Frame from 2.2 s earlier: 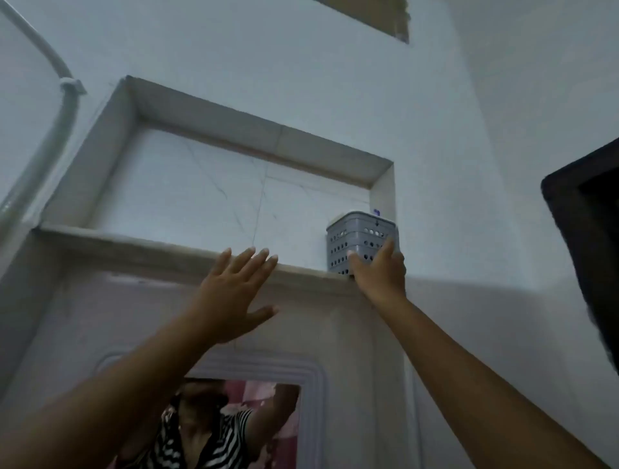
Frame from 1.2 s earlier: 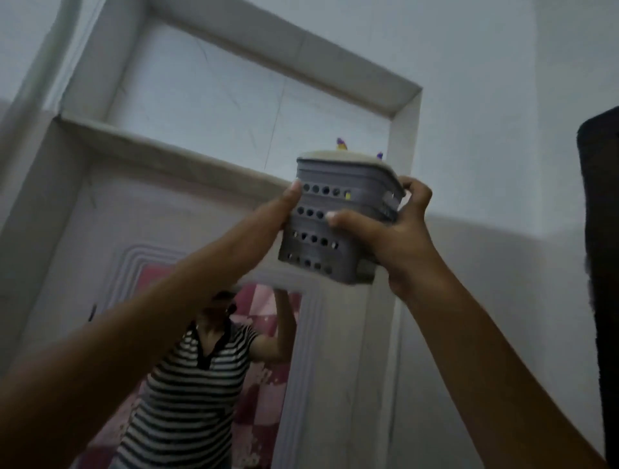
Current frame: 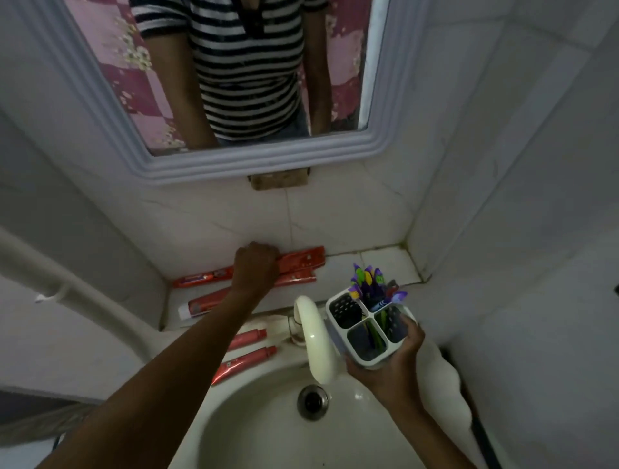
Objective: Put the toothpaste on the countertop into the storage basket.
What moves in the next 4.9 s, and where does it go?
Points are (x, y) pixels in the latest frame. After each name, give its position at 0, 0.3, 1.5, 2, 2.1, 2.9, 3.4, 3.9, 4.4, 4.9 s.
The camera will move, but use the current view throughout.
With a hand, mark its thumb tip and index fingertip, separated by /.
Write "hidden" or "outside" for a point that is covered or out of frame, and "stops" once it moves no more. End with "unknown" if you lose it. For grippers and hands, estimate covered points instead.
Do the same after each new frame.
large flattened red toothpaste tube: (290, 261) (296, 268) hidden hidden (349, 307) (348, 310) (346, 306) (342, 306) (346, 303) (346, 302)
large red toothpaste tube with white cap: (211, 302) (211, 302) (211, 302) (237, 284) (258, 267) (419, 323) (408, 314) stops
small red toothpaste tube: (293, 278) (293, 278) (293, 278) (293, 278) (293, 278) (335, 264) (356, 257) (329, 251) (388, 282) (368, 337)
left hand: (271, 271)/(269, 270) (274, 276)/(278, 264) (276, 282)/(278, 277) (233, 298)/(237, 275) (255, 280)/(254, 259) (410, 307)/(405, 280) (338, 269)/(331, 261) (319, 241)/(324, 237) (397, 259)/(397, 250) (392, 304)/(398, 287)

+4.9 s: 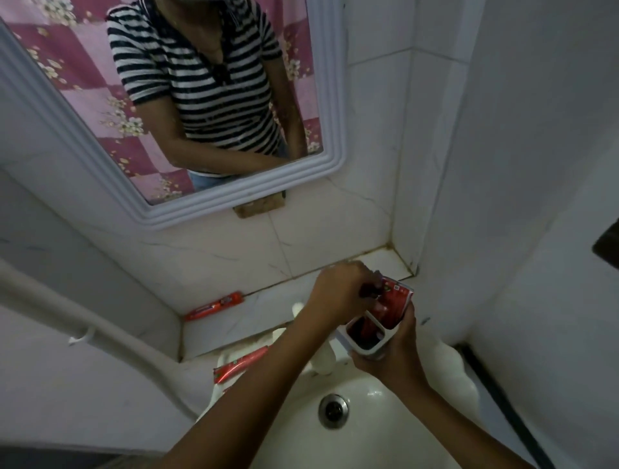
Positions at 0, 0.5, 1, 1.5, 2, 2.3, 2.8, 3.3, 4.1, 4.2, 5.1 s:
gray perforated storage basket: (374, 325) (366, 323) (365, 322) (365, 321) (365, 322) (365, 321) (365, 321) (365, 322) (366, 321) (366, 322) (369, 305)
large flattened red toothpaste tube: (342, 305) (342, 305) (340, 305) (342, 309) (341, 310) (341, 309) (340, 309) (341, 309) (342, 309) (343, 309) (345, 271)
large red toothpaste tube with white cap: (393, 303) (393, 304) (393, 303) (393, 304) (393, 304) (394, 303) (394, 304) (393, 304) (393, 304) (394, 304) (407, 270)
small red toothpaste tube: (214, 307) (210, 319) (305, 263) (334, 278) hidden hidden hidden hidden hidden hidden hidden
small red toothpaste tube: (241, 365) (241, 365) (241, 365) (245, 363) (250, 361) (249, 336) (331, 289) hidden hidden hidden hidden
small red toothpaste tube: (259, 377) (259, 377) (259, 377) (259, 377) (259, 377) (259, 377) (259, 377) (259, 377) (239, 302) (238, 271) (377, 303)
left hand: (376, 295)/(380, 280) (232, 313)/(226, 307) (297, 259)/(292, 253) (332, 280)/(335, 274) (257, 349)/(252, 342) (253, 336)/(244, 337) (329, 280)/(331, 275) (327, 289)/(328, 285) (242, 310)/(234, 305) (244, 277)/(237, 269) (329, 268)/(311, 252)
right hand: (347, 355)/(390, 293) (345, 361)/(393, 296) (343, 359)/(390, 293) (343, 356)/(392, 293) (344, 359)/(393, 295) (345, 360)/(393, 295) (344, 358)/(393, 294) (345, 358)/(393, 294) (345, 359)/(395, 293) (345, 358)/(393, 292) (346, 326)/(397, 261)

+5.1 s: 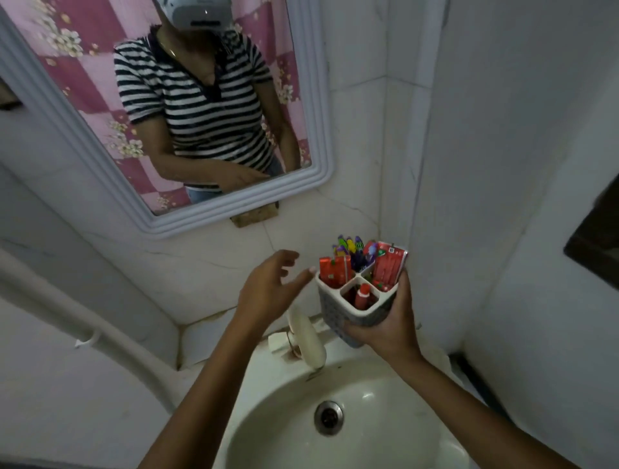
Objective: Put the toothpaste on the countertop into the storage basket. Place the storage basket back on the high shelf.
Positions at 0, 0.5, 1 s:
gray perforated storage basket: (357, 304) outside hidden
large flattened red toothpaste tube: (335, 273) outside hidden
left hand: (318, 267)/(302, 255) outside unknown
right hand: (337, 323)/(382, 262) outside unknown

